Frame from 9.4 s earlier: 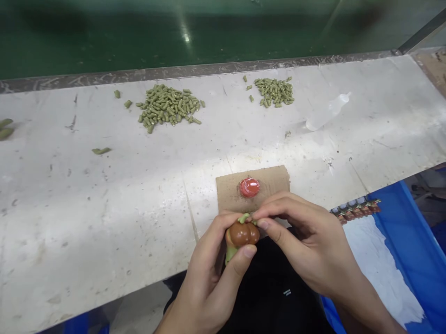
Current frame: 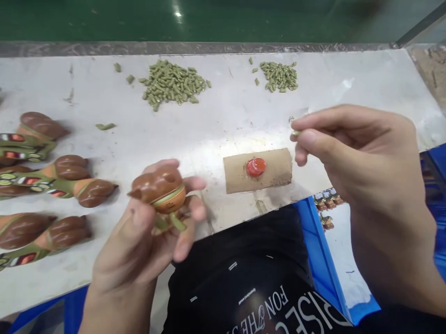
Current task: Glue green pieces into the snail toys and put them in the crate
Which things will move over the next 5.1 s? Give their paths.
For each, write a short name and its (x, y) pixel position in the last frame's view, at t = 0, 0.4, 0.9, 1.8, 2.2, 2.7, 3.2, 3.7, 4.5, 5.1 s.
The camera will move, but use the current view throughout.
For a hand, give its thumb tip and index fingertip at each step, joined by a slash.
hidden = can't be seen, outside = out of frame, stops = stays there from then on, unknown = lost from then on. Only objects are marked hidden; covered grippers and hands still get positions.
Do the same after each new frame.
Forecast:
brown and green snail toy: (178, 190) (225, 187) (243, 201) (239, 201) (245, 201) (251, 196) (256, 199) (261, 210) (213, 192) (208, 198)
small green piece: (294, 132) (294, 166) (273, 193) (267, 162) (267, 161) (268, 176) (268, 180) (273, 192) (213, 170) (212, 171)
right hand: (289, 138)/(293, 128) (291, 168)/(296, 162) (272, 191)/(276, 193) (270, 161)/(262, 168) (272, 162)/(264, 170) (263, 176)/(269, 173) (265, 177)/(268, 176) (269, 192)/(267, 191) (284, 98)/(275, 97) (266, 153)/(282, 150)

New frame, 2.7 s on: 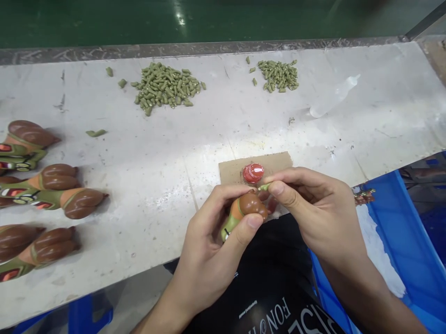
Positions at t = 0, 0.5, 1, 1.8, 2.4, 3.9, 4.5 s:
brown and green snail toy: (244, 212) (250, 214) (254, 228) (204, 205) (197, 213) (233, 208) (245, 211)
small green piece: (263, 187) (265, 191) (269, 206) (204, 181) (203, 181) (230, 184) (244, 191)
small green piece: hidden hidden hidden hidden (260, 165) (263, 173) (270, 188)
left hand: (262, 207)/(261, 194) (265, 209)/(267, 198) (267, 227)/(273, 209) (204, 197)/(204, 193) (232, 198)/(211, 197) (243, 204)/(246, 203) (263, 212)/(260, 196)
right hand: (258, 188)/(264, 184) (261, 188)/(264, 187) (265, 205)/(261, 206) (284, 98)/(274, 98) (260, 162)/(278, 159) (269, 174)/(259, 177) (266, 184)/(264, 186)

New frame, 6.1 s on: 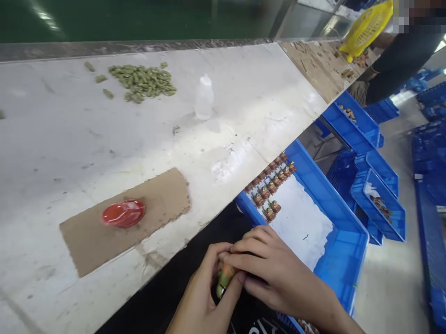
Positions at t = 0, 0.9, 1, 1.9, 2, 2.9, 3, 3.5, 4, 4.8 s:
brown and green snail toy: (225, 276) (280, 202) (279, 202) hidden hidden hidden hidden hidden hidden hidden
small green piece: hidden hidden hidden hidden hidden hidden hidden (89, 304) (105, 227) (95, 236)
left hand: (241, 265)/(235, 252) (233, 268)/(230, 250) (233, 271)/(231, 250) unknown
right hand: (240, 274)/(222, 274) (279, 196)/(282, 199) (278, 196)/(282, 200) (13, 195)/outside outside unknown

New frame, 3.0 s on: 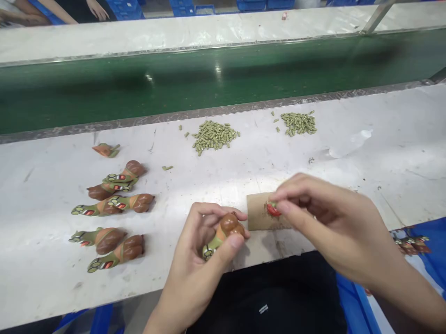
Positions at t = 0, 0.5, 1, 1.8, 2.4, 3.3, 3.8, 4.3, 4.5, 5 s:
brown and green snail toy: (224, 233) (277, 254) (273, 244) (273, 243) (281, 241) (236, 216) (231, 215) (231, 220) (240, 222) (245, 224)
small green piece: (271, 202) (296, 241) (296, 205) (291, 207) (291, 224) (239, 198) (232, 198) (229, 203) (238, 203) (242, 205)
small green piece: hidden hidden hidden hidden hidden hidden hidden hidden (303, 199) (287, 201)
left hand: (240, 226)/(229, 220) (294, 241)/(300, 259) (278, 232)/(284, 230) (280, 239)/(282, 230) (289, 242)/(290, 227) (236, 212)/(238, 209) (230, 209)/(229, 208) (239, 216)/(234, 214) (252, 221)/(247, 216) (255, 225)/(255, 216)
right hand: (277, 200)/(268, 203) (297, 238)/(295, 242) (304, 206)/(297, 207) (296, 207)/(290, 210) (291, 222)/(292, 222) (308, 170)/(296, 157) (296, 134)/(289, 137) (310, 182)/(308, 185) (307, 200)/(299, 197) (295, 203)/(282, 202)

